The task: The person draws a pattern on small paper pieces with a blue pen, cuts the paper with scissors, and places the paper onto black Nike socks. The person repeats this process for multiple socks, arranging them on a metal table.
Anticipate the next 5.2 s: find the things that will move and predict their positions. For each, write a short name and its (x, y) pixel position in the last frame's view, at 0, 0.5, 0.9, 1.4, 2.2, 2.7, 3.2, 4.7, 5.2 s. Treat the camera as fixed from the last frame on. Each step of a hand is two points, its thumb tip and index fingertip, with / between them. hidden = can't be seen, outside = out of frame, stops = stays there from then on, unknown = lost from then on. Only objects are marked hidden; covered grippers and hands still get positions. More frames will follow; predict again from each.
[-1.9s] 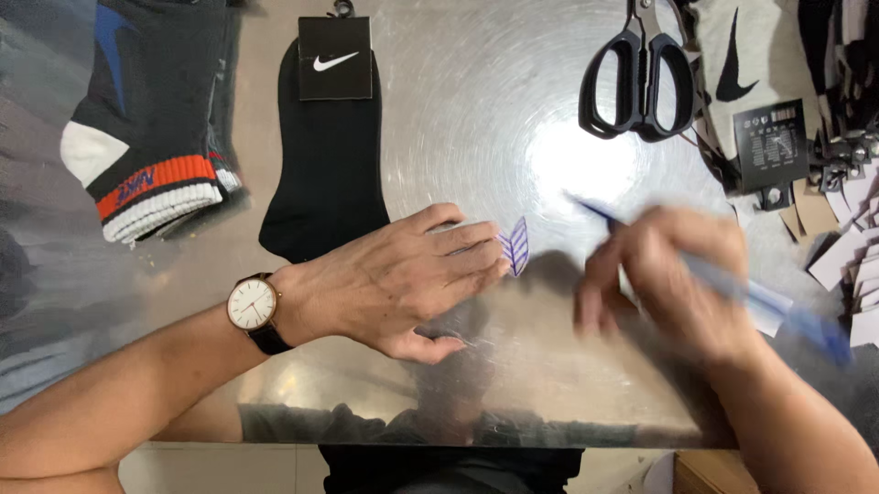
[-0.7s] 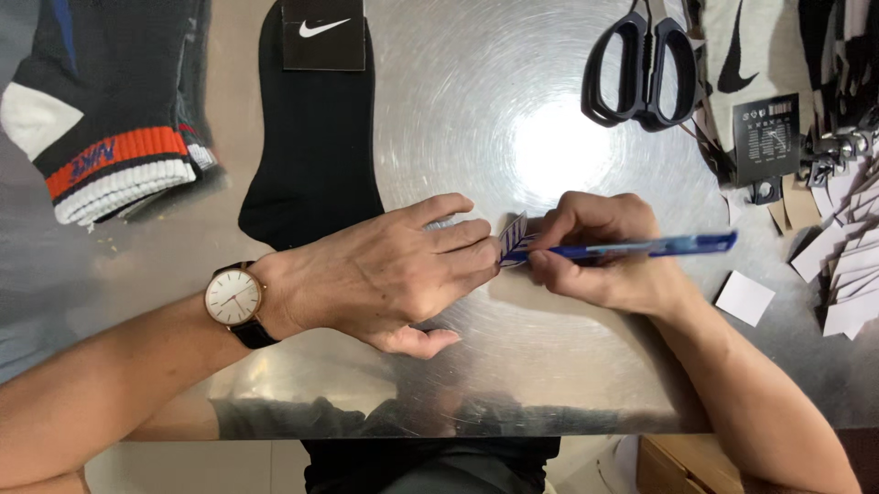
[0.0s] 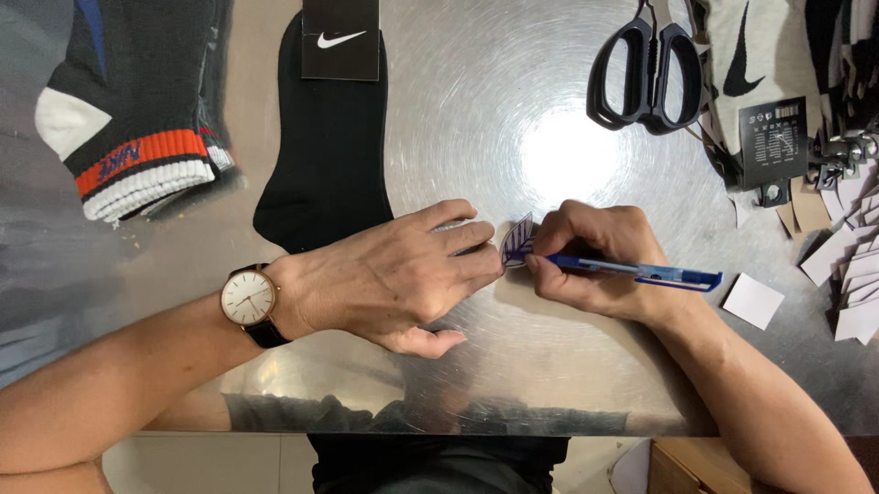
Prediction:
blue pen: (615, 269) (614, 270) (631, 245) (612, 270) (636, 239) (622, 231) (612, 244) (612, 229) (615, 226)
left hand: (458, 339)/(466, 278) (456, 339)/(472, 273) (461, 341)/(490, 269) (460, 345)/(473, 278) (463, 348)/(492, 267) (469, 365)/(469, 277) (472, 360)/(464, 285) stops
right hand: (528, 268)/(546, 258) (525, 269)/(548, 259) (545, 235)/(561, 227) (527, 266)/(546, 259) (553, 215)/(561, 202) (539, 241)/(552, 233) (529, 256)/(545, 245) (531, 226)/(550, 216) (541, 216)/(554, 208)

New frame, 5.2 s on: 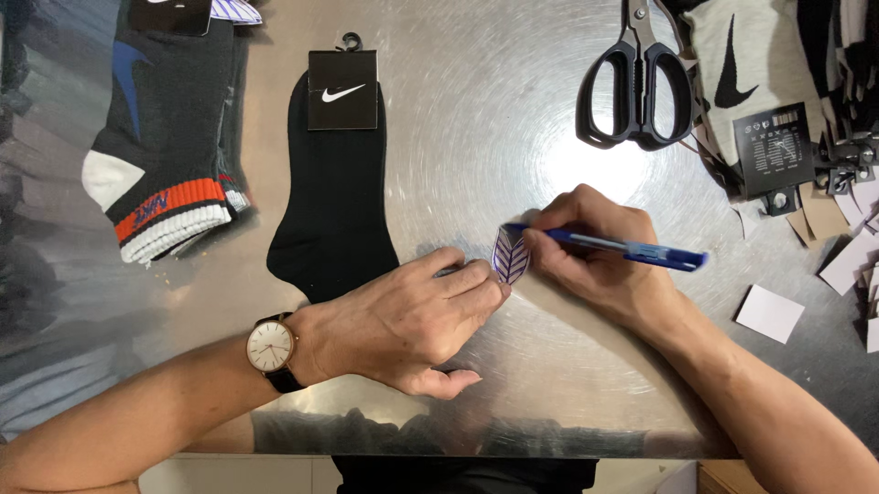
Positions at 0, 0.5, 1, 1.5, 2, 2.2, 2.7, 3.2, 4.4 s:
blue pen: (607, 244) (604, 228) (605, 227) (608, 229) (614, 228) (615, 229) (616, 238) (628, 234) (616, 256)
left hand: (472, 381)/(467, 311) (469, 381)/(483, 297) (470, 381)/(479, 297) (466, 380)/(478, 297) (468, 376)/(475, 296) (468, 377)/(473, 299) (469, 377)/(472, 302) (468, 375)/(483, 294) (472, 370)/(480, 292)
right hand: (534, 238)/(547, 230) (529, 237)/(543, 229) (531, 238)/(545, 230) (530, 238)/(545, 230) (535, 238)/(550, 235) (539, 239)/(552, 238) (540, 247)/(553, 246) (551, 247)/(562, 244) (540, 269)/(556, 261)

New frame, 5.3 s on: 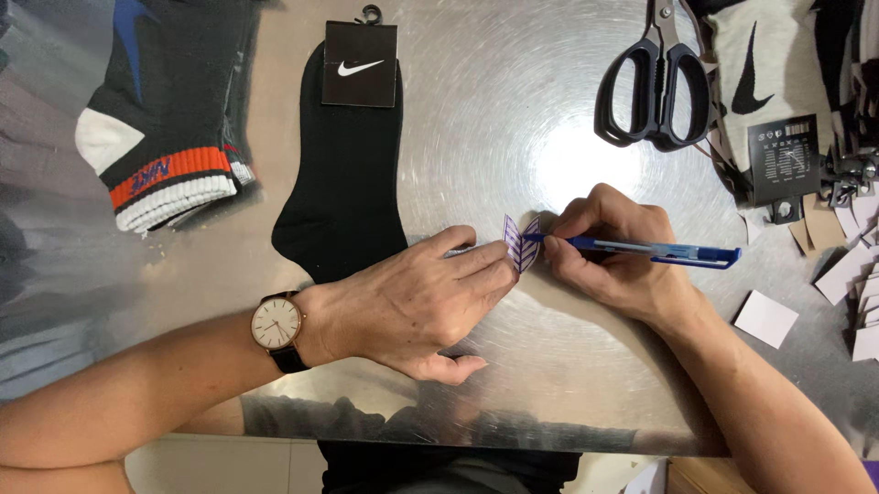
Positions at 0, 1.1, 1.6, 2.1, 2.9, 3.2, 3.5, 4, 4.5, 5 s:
blue pen: (632, 248) (622, 236) (634, 247) (629, 252) (649, 201) (629, 200) stops
paper cutout with blue stripes: (521, 244) (520, 244) (519, 244) (521, 244) (529, 252) (531, 261) (508, 372) (517, 299) (391, 59) (387, 67)
black Nike socks with tag: (346, 159) (346, 159) (346, 159) (346, 159) (346, 159) (346, 159) (346, 159) (353, 191) stops
left hand: (481, 365)/(481, 285) (477, 365)/(472, 288) (476, 365)/(489, 281) (479, 361)/(486, 283) (479, 365)/(513, 281) (484, 363)/(513, 291) (433, 245)/(433, 191) (376, 107)/(337, 79) (351, 80)/(344, 64) (372, 110)/(342, 111)
right hand: (547, 246)/(567, 238) (540, 232)/(560, 224) (557, 245)/(573, 242) (548, 255)/(565, 251) (646, 179)/(613, 161) (558, 284)/(547, 267) (511, 447)/(519, 378) (551, 311)/(543, 301) (421, 83)/(388, 73) (414, 96)/(415, 36)

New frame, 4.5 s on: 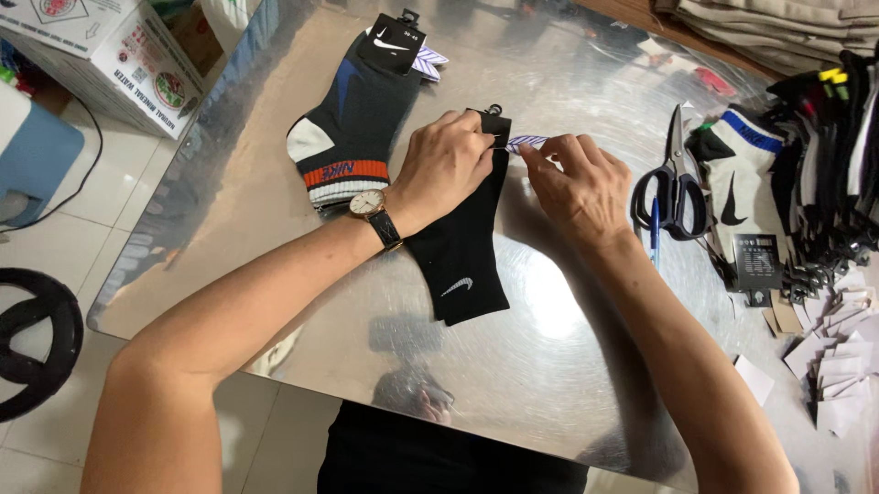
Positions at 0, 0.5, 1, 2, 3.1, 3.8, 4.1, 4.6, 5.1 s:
paper cutout with blue stripes: (525, 144) (519, 148) (524, 144) hidden (424, 48) stops
black Nike socks with tag: (460, 226) (463, 223) (467, 223) (359, 80) (343, 96) stops
black Nike socks with tag: hidden hidden hidden hidden outside outside outside (713, 286) (627, 289)
left hand: (490, 153)/(486, 144) (499, 171)/(479, 169) (498, 167)/(480, 161) (345, 140)/(351, 117) (552, 309)/(551, 283) (550, 301)/(554, 278) (555, 301)/(562, 271) (548, 326)/(573, 299) (512, 335)/(523, 329)
right hand: (534, 161)/(521, 151) (531, 166)/(541, 136) (520, 162)/(535, 124) outside (857, 228)/outside (878, 197)/outside outside outside (740, 182)/(728, 161)

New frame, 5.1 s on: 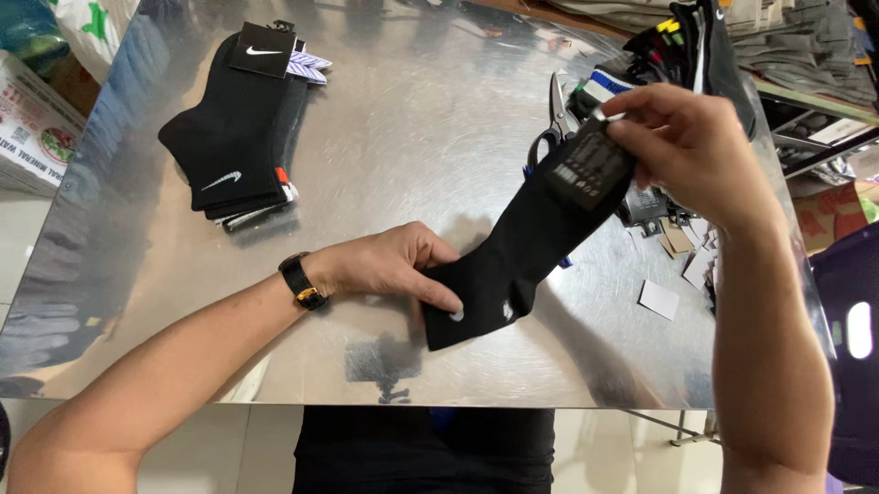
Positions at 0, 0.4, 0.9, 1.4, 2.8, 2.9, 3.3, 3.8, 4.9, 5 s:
black Nike socks with tag: (529, 240) (464, 257) (372, 257) (380, 239) (378, 232) stops
small white paper piece: (659, 299) (659, 299) (659, 299) (659, 299) (645, 265) (606, 250) (461, 193) (469, 239) (508, 209) (506, 209)
left hand: (453, 310)/(464, 303) (420, 328)/(421, 326) (390, 275)/(378, 250) (428, 229)/(421, 149) (419, 257)/(427, 200) (441, 256)/(450, 209) (438, 192)/(433, 191) (446, 226)/(440, 192) (505, 222)/(505, 205) (506, 221)/(506, 204)
right hand: (617, 131)/(605, 115) (504, 141)/(492, 125) (532, 144)/(524, 129) (713, 195)/(714, 186) (656, 266)/(648, 262) (596, 259)/(583, 249) (491, 203)/(484, 205) (501, 213)/(492, 209) (518, 226)/(516, 197) (517, 227)/(514, 198)

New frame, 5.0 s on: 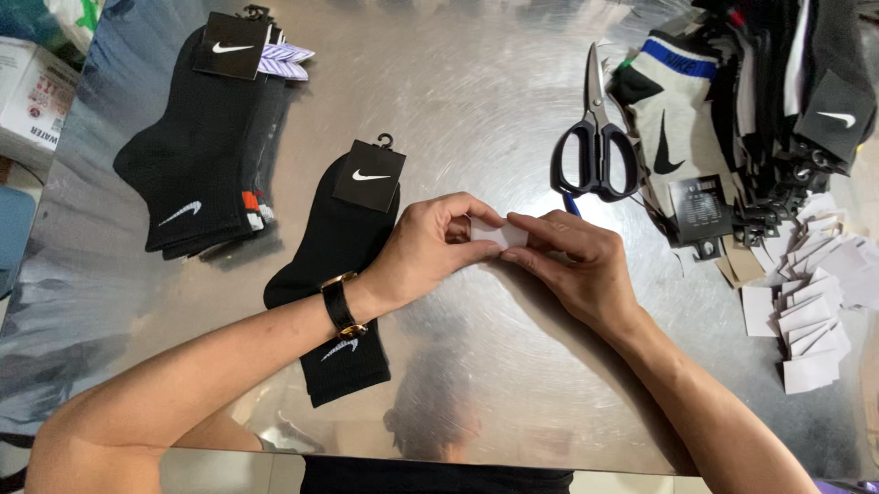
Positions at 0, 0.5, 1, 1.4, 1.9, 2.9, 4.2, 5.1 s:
small white paper piece: (497, 235) (518, 237) (529, 235) (539, 232) (527, 243) (506, 216) (479, 165) (485, 172)
black-handled scissors: (595, 129) (595, 129) (595, 129) (595, 129) (595, 129) (603, 120) (515, 281) (521, 266)
left hand: (497, 248)/(500, 224) (507, 251)/(516, 232) (531, 249)/(530, 232) (526, 242)/(531, 222) (513, 238)/(521, 228) (502, 222)/(508, 215) (466, 194)/(472, 161) (473, 194)/(478, 164)
right hand: (511, 254)/(508, 219) (538, 244)/(533, 224) (569, 221)/(568, 215) (564, 263)/(568, 238) (548, 248)/(541, 241) (596, 164)/(628, 145) (513, 328)/(489, 268) (501, 306)/(501, 283)

